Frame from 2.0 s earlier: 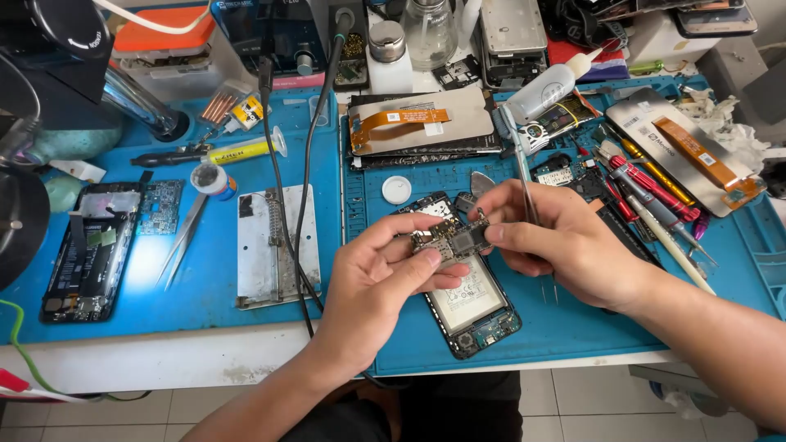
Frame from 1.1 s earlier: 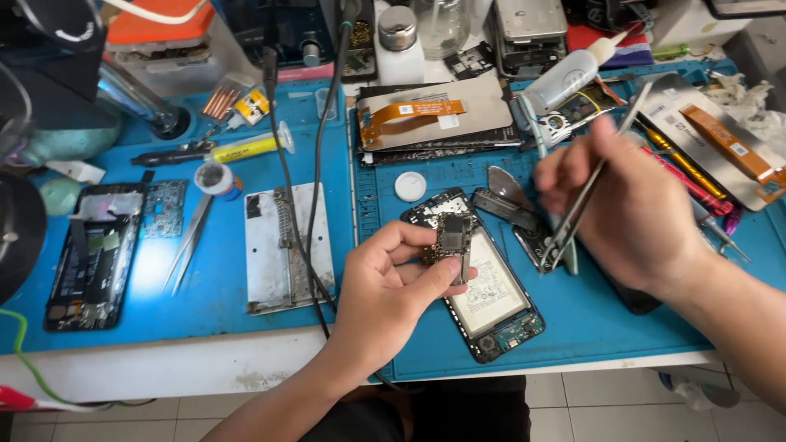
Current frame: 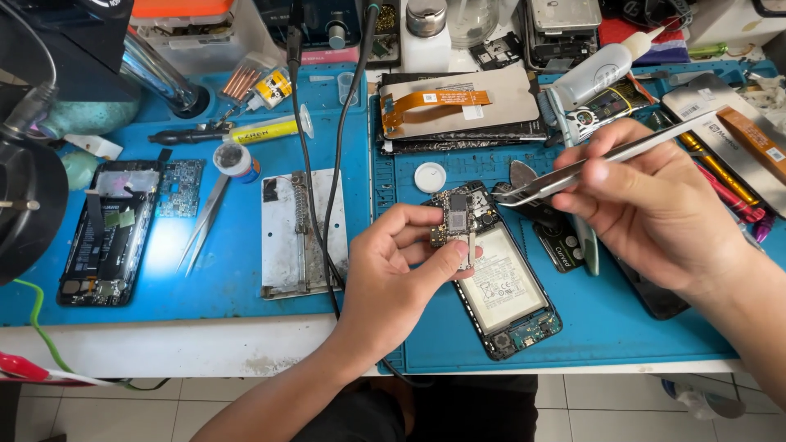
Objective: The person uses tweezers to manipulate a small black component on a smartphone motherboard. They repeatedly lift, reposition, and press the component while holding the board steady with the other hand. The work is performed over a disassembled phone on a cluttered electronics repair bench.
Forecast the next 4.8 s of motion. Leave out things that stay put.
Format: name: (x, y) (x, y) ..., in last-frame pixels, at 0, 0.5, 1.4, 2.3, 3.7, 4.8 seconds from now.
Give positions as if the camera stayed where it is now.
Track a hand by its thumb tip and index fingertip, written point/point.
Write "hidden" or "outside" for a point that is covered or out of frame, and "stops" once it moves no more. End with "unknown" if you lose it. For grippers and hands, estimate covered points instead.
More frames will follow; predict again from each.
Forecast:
small smartphone motherboard: (456, 226) (461, 229) (472, 227) (468, 225) (458, 218) (458, 238)
curved-tip metal tweezers: (608, 160) (617, 178) (584, 290) (581, 287) (612, 242) (586, 172)
left hand: (462, 249)/(449, 225) (466, 254)/(455, 231) (472, 248)/(465, 226) (470, 247)/(461, 226) (457, 238)/(456, 206) (443, 228)/(470, 211)
right hand: (591, 171)/(595, 158) (576, 208)/(592, 174) (590, 321)/(604, 307) (558, 302)/(583, 300) (597, 259)/(613, 225) (570, 197)/(562, 179)

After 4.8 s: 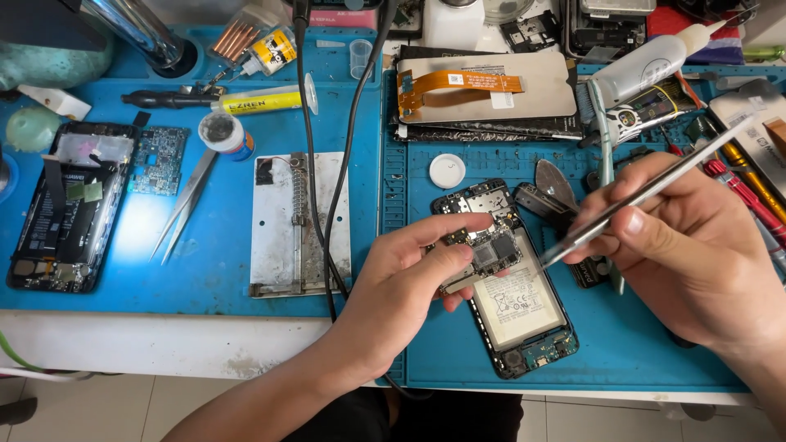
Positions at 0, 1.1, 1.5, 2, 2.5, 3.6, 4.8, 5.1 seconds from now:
small smartphone motherboard: (483, 254) (469, 266) (469, 265) (473, 273) (488, 288) (515, 259) (496, 257) (497, 259)
curved-tip metal tweezers: (645, 193) (630, 207) (623, 208) (598, 232) (587, 243) (610, 222) (634, 172) (648, 205)
left hand: (468, 243)/(497, 222) (478, 265)/(499, 241) (472, 271)/(499, 241) (486, 278)/(504, 255) (496, 292)/(525, 267) (517, 293)/(513, 213) (503, 295)/(478, 234) (501, 291)/(479, 235)
right hand: (620, 220)/(613, 198) (618, 230)/(599, 211) (613, 230)/(591, 225) (586, 252)/(581, 267) (544, 295)/(596, 285) (556, 276)/(613, 270) (605, 229)/(586, 180) (587, 257)/(592, 217)

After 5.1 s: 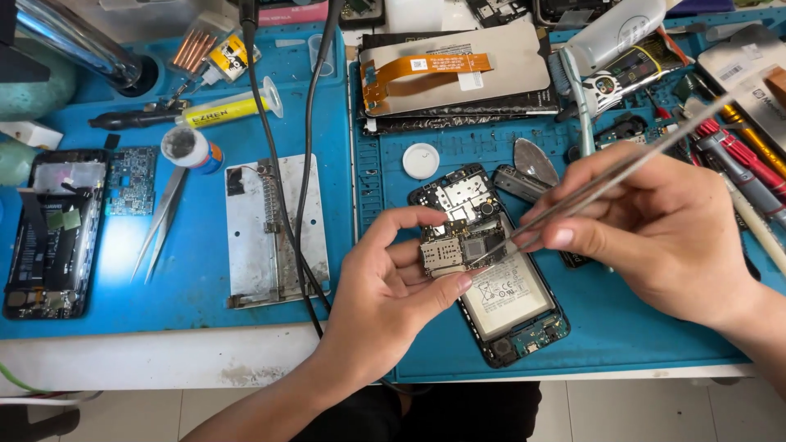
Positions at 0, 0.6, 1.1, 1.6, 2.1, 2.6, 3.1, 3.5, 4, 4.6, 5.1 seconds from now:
curved-tip metal tweezers: (612, 180) (617, 262) (616, 262) (616, 262) (620, 247) (635, 213) (619, 217) (615, 253) (613, 249) (615, 250) (623, 223)
left hand: (469, 282)/(446, 226) (468, 279)/(447, 227) (467, 278)/(446, 225) (465, 278)/(447, 226) (466, 281)/(445, 228) (466, 281)/(446, 228) (467, 285)/(446, 228) (467, 289)/(451, 233) (466, 286)/(450, 231) (465, 286)/(449, 228) (455, 285)/(456, 210)
right hand: (553, 241)/(556, 198) (543, 274)/(564, 255) (539, 268)/(558, 259) (540, 268)/(559, 259) (560, 254)/(590, 240) (576, 231)/(601, 211) (561, 246)/(589, 210) (554, 258)/(576, 244) (550, 254)/(572, 240) (552, 255)/(573, 238) (568, 251)/(597, 220)

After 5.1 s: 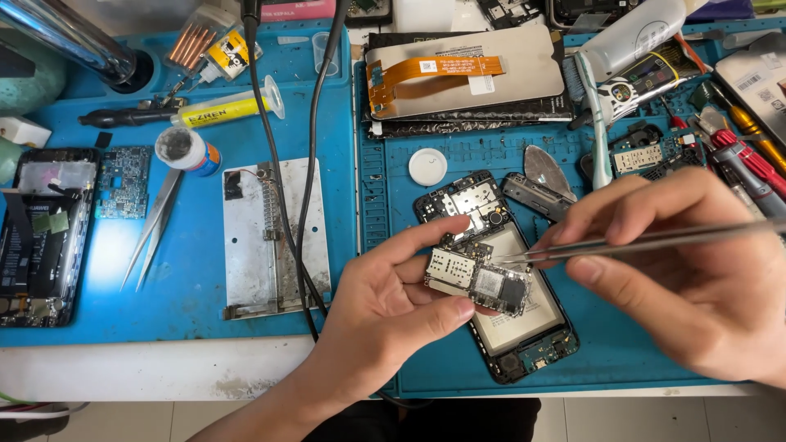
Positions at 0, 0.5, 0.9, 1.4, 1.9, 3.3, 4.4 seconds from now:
small smartphone motherboard: (478, 279) (472, 296) (483, 311) (492, 318) (506, 320) (514, 329) (514, 331)
curved-tip metal tweezers: (651, 243) (657, 226) (672, 258) (668, 257) (670, 255) (681, 277) (684, 280)
left hand: (470, 304)/(469, 222) (450, 315)/(480, 232) (457, 317)/(495, 242) (468, 316)/(508, 256) (481, 338)/(506, 235) (502, 355)/(513, 266) (504, 356)/(513, 269)
right hand: (588, 269)/(622, 239) (606, 262)/(630, 232) (558, 300)/(633, 292) (543, 307)/(624, 295) (545, 312)/(630, 289) (554, 317)/(641, 303) (554, 319)/(641, 305)

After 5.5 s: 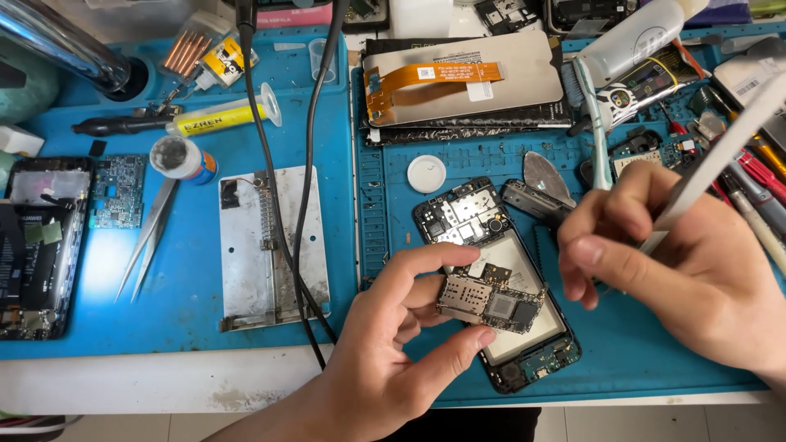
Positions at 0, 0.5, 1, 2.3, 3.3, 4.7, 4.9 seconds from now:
small smartphone motherboard: (490, 301) (486, 295) (489, 294) (492, 289) (503, 289) (494, 279) (491, 279)
curved-tip metal tweezers: (690, 190) (651, 209) (650, 205) (654, 200) (640, 211) (670, 213) (671, 213)
left hand: (486, 334)/(475, 254) (483, 330)/(469, 254) (483, 331)/(468, 254) (460, 313)/(467, 247) (479, 327)/(480, 257) (468, 315)/(465, 249) (464, 311)/(463, 248)
right hand: (585, 246)/(642, 245) (555, 284)/(620, 268) (560, 279)/(622, 266) (560, 274)/(623, 263) (542, 299)/(614, 267) (574, 251)/(638, 273) (573, 254)/(637, 273)

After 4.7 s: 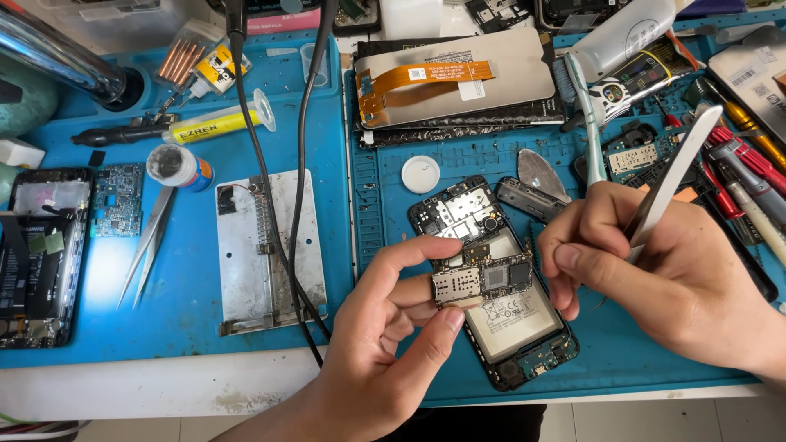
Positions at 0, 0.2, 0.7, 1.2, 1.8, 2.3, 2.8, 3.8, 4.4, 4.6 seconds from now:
small smartphone motherboard: (483, 277) (480, 277) (483, 278) (478, 276) (459, 289) (458, 280) stops
curved-tip metal tweezers: (657, 206) (658, 207) (656, 205) (648, 216) (682, 230) (634, 308) (637, 322) (641, 326) (642, 317) (642, 317)
left hand: (457, 313)/(455, 248) (453, 309)/(453, 247) (456, 313)/(455, 248) (452, 308)/(451, 248) (464, 324)/(433, 260) stops
right hand: (564, 247)/(628, 268) (562, 250)/(626, 267) (569, 249)/(629, 266) (559, 253)/(617, 273) (753, 201)/(674, 204) (570, 316)/(619, 298) (575, 317)/(600, 308) (577, 319)/(601, 311) (582, 313)/(606, 304) (582, 311)/(610, 302)

